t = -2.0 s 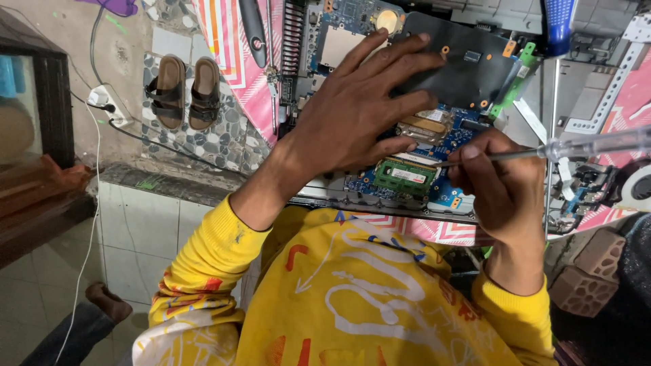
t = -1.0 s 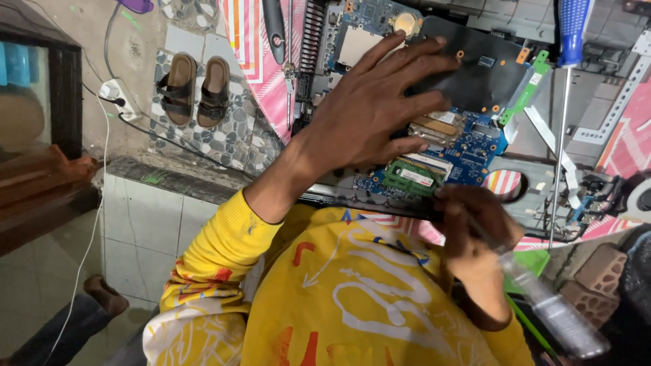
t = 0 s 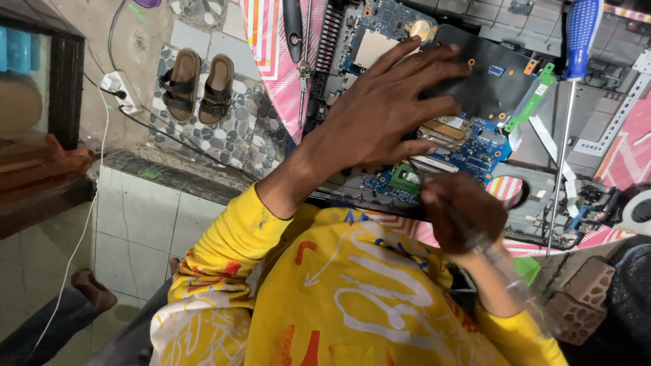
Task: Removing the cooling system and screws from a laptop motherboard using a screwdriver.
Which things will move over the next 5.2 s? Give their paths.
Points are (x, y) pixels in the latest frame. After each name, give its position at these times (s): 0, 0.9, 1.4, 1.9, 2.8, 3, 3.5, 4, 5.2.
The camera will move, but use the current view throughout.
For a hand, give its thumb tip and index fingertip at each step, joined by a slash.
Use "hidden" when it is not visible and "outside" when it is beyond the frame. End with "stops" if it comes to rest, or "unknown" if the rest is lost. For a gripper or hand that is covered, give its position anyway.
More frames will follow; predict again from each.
clear-handled screwdriver: (486, 249) (550, 242) (556, 228) (554, 230) (554, 229) (552, 234) (556, 235) (553, 233) (544, 232)
green RAM module: (406, 179) (406, 179) (406, 179) (406, 179) (419, 154) (414, 58) hidden hidden (611, 145)
left hand: (433, 153)/(449, 107) (427, 151)/(449, 109) (430, 151)/(450, 109) (428, 149)/(451, 108) (401, 151)/(413, 145) (399, 76)/(431, 47) (479, 55)/(514, 51) (650, 131)/outside (388, 187)/(405, 165)
right hand: (426, 191)/(426, 193) (475, 194)/(469, 195) (484, 188)/(478, 190) (483, 188)/(476, 193) (477, 187)/(472, 187) (484, 190)/(480, 189) (481, 193)/(479, 186) (484, 188)/(478, 185) (462, 192)/(454, 192)

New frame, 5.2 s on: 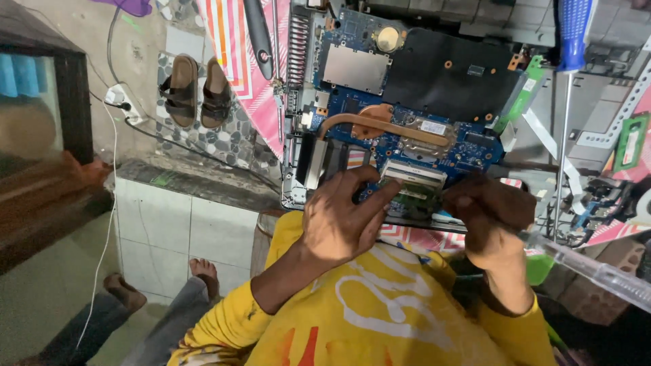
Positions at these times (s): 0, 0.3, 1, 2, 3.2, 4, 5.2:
clear-handled screwdriver: (549, 247) (546, 179) (544, 207) (539, 278) (479, 276) (624, 170) outside
left hand: (381, 203)/(397, 182) (379, 203)/(396, 183) (385, 204)/(398, 184) (388, 204)/(393, 182) (431, 244)/(436, 230) (374, 166)/(374, 147) (402, 193)/(407, 172)
right hand: (461, 203)/(453, 204) (463, 182)/(448, 186) (460, 190)/(437, 191) (462, 225)/(455, 221) (481, 247)/(485, 236) (613, 197)/(632, 183) outside

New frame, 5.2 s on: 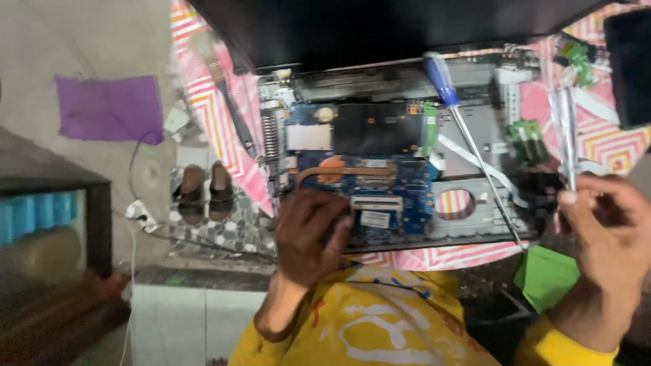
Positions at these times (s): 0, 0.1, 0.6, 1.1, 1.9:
clear-handled screwdriver: (568, 163) (481, 192) (312, 200) (192, 42) hidden
left hand: (350, 222)/(347, 205) (369, 238)/(368, 210) (322, 221)/(317, 205) (196, 54)/(189, 57) (234, 127)/(231, 119)
right hand: (558, 201)/(568, 186) (484, 229)/(492, 212) (341, 260)/(335, 221) (385, 269)/(374, 251) (482, 162)/(487, 152)

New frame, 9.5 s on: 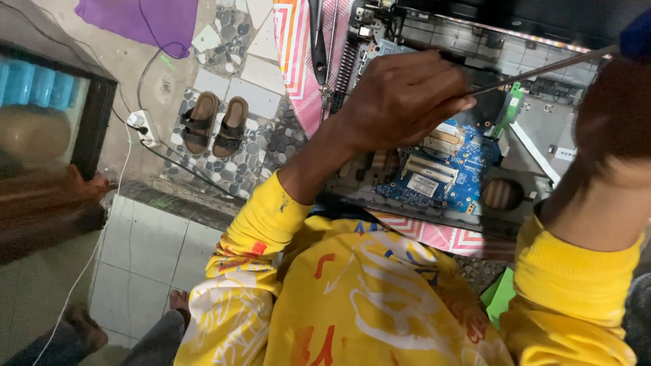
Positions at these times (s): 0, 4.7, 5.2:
blue and white handled screwdriver: (580, 59) (538, 65) (528, 52)
left hand: (469, 97)/(453, 92) (381, 122)/(396, 119) (387, 121)/(393, 122)
right hand: (648, 71)/(635, 61) outside/(601, 15) unknown

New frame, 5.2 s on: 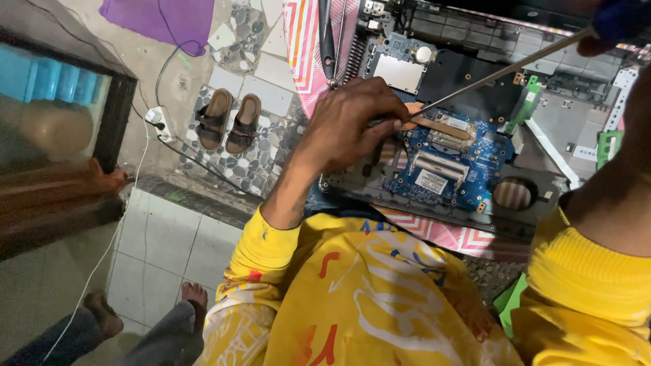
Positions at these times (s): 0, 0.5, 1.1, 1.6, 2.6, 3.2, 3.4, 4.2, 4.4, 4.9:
blue and white handled screwdriver: (549, 51) (516, 74) (540, 72) (541, 77) (511, 103) (494, 96) (499, 101) (531, 105) (509, 104) (591, 111)
left hand: (399, 122)/(405, 124) (388, 124)/(397, 124) (441, 125)/(455, 110) (449, 116)/(439, 111) (439, 130)/(420, 134) (422, 127)/(413, 130) (425, 127)/(413, 133) (428, 128)/(411, 130) (420, 127)/(407, 130) (385, 139)/(392, 107)

